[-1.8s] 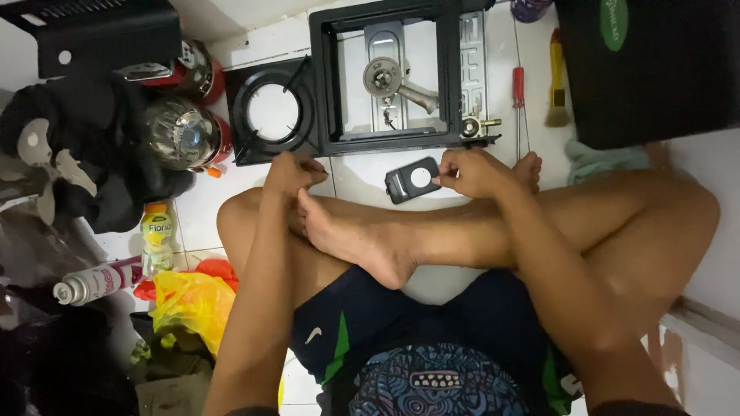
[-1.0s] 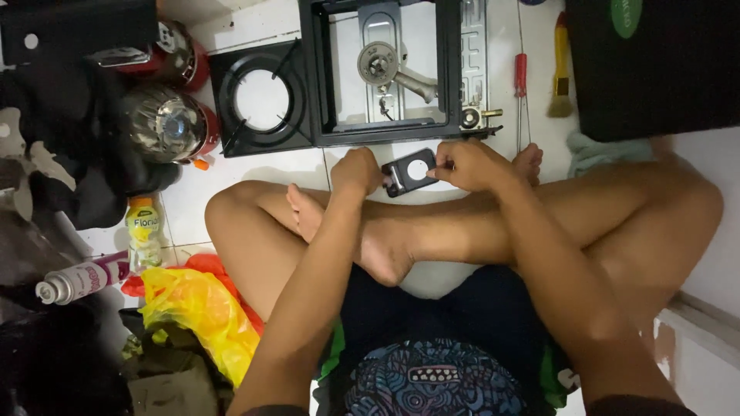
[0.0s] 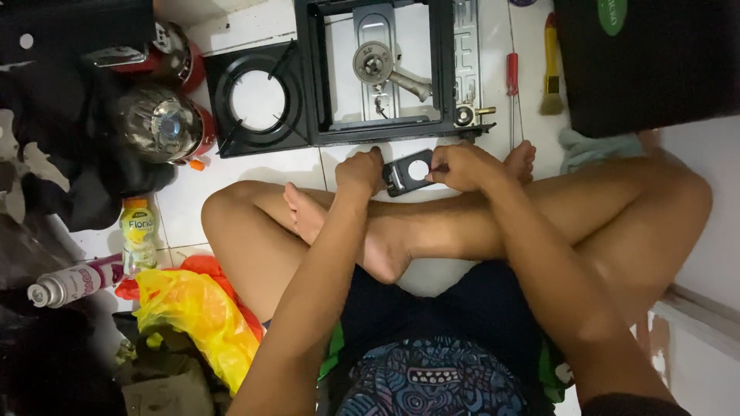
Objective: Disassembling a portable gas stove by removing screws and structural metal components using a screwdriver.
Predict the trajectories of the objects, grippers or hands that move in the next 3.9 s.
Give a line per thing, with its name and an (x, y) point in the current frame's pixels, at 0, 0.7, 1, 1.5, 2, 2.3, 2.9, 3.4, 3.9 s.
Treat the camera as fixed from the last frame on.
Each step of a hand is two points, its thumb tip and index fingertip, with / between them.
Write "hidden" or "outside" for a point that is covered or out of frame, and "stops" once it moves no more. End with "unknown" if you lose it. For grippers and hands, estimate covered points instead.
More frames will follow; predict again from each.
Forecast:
black plastic faceplate with round hole: (410, 173) (410, 174) (410, 175) (404, 178) (405, 174) (405, 167) (254, 97) stops
left hand: (373, 179)/(370, 152) (382, 180)/(379, 155) (370, 176)/(367, 166) (374, 184)/(378, 167) (376, 177)/(379, 167) (379, 172)/(379, 163) (243, 120)/(236, 125) (258, 120)/(251, 129) (256, 115)/(250, 126)
right hand: (432, 177)/(433, 171) (431, 179)/(431, 168) (433, 177)/(432, 162) (426, 192)/(415, 152) (414, 195)/(425, 158) (426, 190)/(427, 145) (423, 168)/(425, 151) (418, 159)/(423, 150) (421, 159)/(424, 152)

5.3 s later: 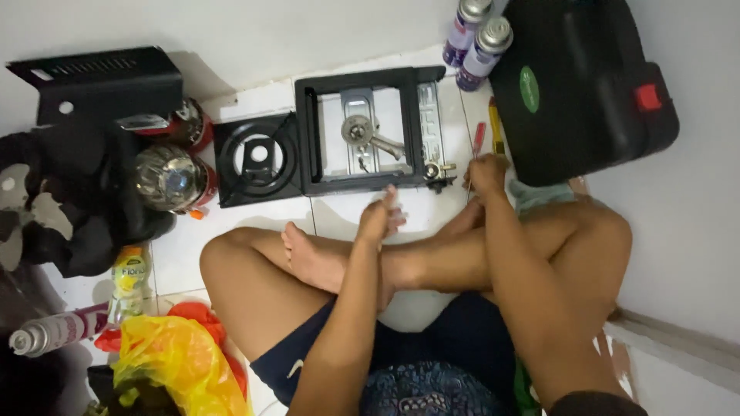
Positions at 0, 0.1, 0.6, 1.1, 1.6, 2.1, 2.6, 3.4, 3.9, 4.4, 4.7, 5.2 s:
black stove control knob: (436, 187) (436, 187) (436, 187) (429, 191) (439, 193) (420, 193) (350, 170) (243, 159) (245, 151) (259, 157) (259, 154) (264, 152)
red-handled screwdriver: (478, 148) (478, 148) (470, 156) (460, 156) (474, 152) stops
left hand: (391, 186)/(390, 200) (379, 179)/(381, 197) (427, 180)/(423, 192) (422, 187)/(417, 192) (418, 183)/(428, 195) (426, 181)/(428, 202) (360, 173)/(350, 165) (251, 157)/(246, 155) (254, 152)/(243, 153) (259, 160)/(253, 155) (258, 155)/(252, 155) (354, 199)/(353, 199)
right hand: (470, 167)/(465, 172) (472, 163)/(468, 168) (461, 177)/(464, 176) (451, 200)/(458, 199) (444, 200)/(453, 209) (435, 207)/(439, 201) (430, 200)/(425, 195) (424, 199)/(423, 195) (423, 200)/(422, 199) (421, 200)/(420, 198) (421, 199)/(420, 197) (406, 233)/(413, 235)

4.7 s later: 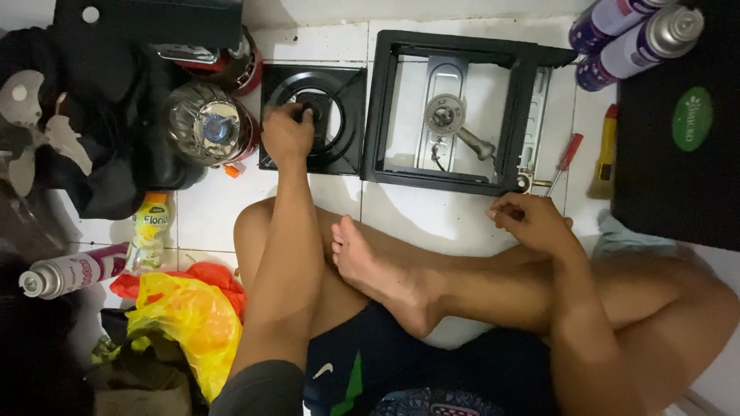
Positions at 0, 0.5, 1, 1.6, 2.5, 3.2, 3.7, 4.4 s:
left hand: (307, 114)/(299, 111) (420, 202)/(416, 199) (405, 247)/(393, 244) unknown
right hand: (497, 216)/(494, 211) (466, 250)/(471, 251) (469, 260)/(483, 263) (452, 282)/(465, 274) (529, 199)/(527, 199) (507, 190)/(504, 187) (549, 186)/(546, 179) (588, 145)/(589, 131)

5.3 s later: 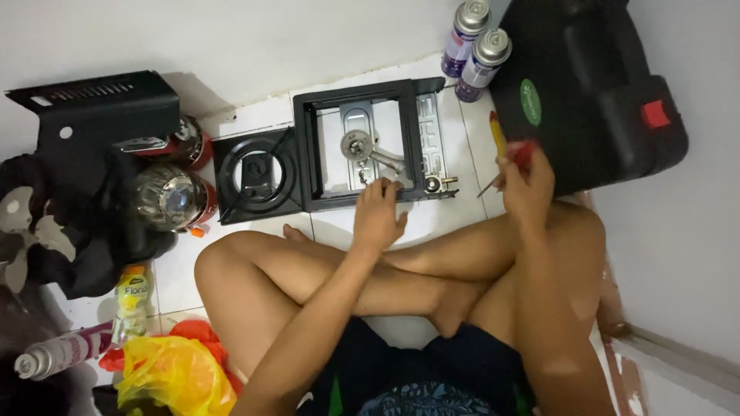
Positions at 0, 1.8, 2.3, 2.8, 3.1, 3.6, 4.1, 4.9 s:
red-handled screwdriver: (509, 168) (468, 226) (469, 226) (474, 230) (479, 237) (464, 258) (457, 272) (415, 274)
left hand: (403, 213)/(398, 184) outside outside outside outside (425, 266)/(424, 243) (408, 207)/(396, 188) (406, 210)/(409, 201)
right hand: (502, 156)/(514, 141) (461, 237)/(466, 220) (465, 241)/(468, 225) (470, 245)/(474, 228) (483, 250)/(485, 233) (463, 266)/(461, 256) (450, 280)/(452, 257) (421, 291)/(426, 283)

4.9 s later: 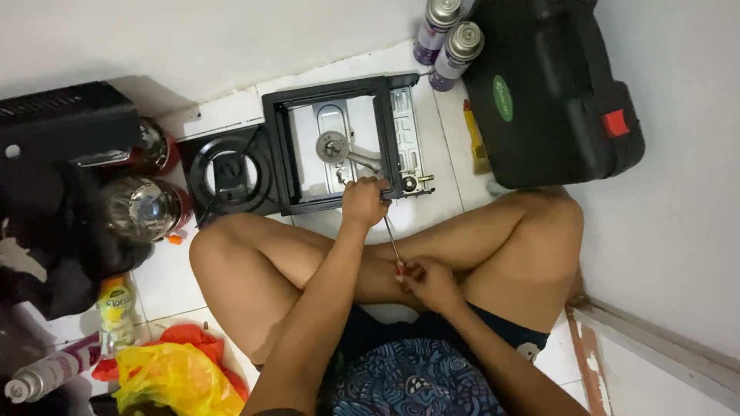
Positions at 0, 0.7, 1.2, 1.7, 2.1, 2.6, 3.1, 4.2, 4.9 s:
red-handled screwdriver: (398, 260) (415, 264) (418, 276) (411, 275) (413, 273) (411, 272) (412, 269) (415, 273) (409, 274)
left hand: (384, 200)/(386, 190) (387, 202)/(388, 195) (378, 198)/(372, 196) (386, 202)/(380, 193) (388, 202)/(381, 190) (389, 201)/(384, 186) (385, 202)/(383, 181) (386, 201)/(382, 194) (390, 202)/(386, 197)
right hand: (404, 280)/(409, 270) (416, 281)/(414, 272) (418, 281)/(421, 297) (411, 281)/(415, 292) (413, 276)/(414, 285) (411, 277)/(411, 289) (413, 280)/(409, 283) (413, 269)/(415, 288) (409, 275)/(401, 272)

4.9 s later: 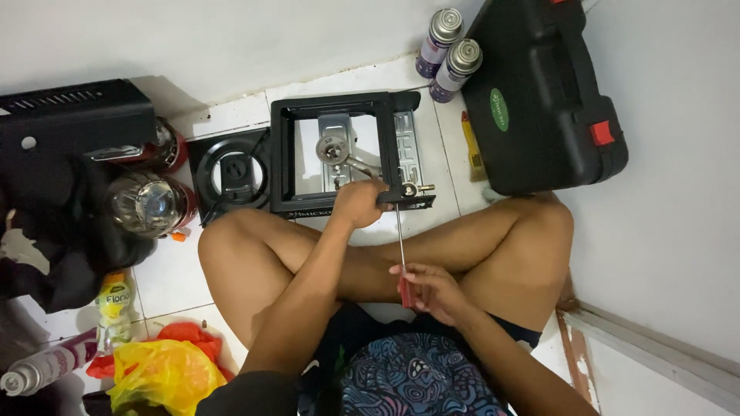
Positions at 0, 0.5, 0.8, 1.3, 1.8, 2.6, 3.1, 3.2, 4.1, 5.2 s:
right hand: (404, 274)/(396, 271) (401, 272)/(409, 274) (412, 275)/(404, 263) (406, 271)/(413, 277) (401, 282)/(402, 270) (399, 278)/(402, 278) (400, 276)/(403, 279) (401, 273)/(404, 277) (405, 282)/(404, 278) (404, 273)/(411, 276)

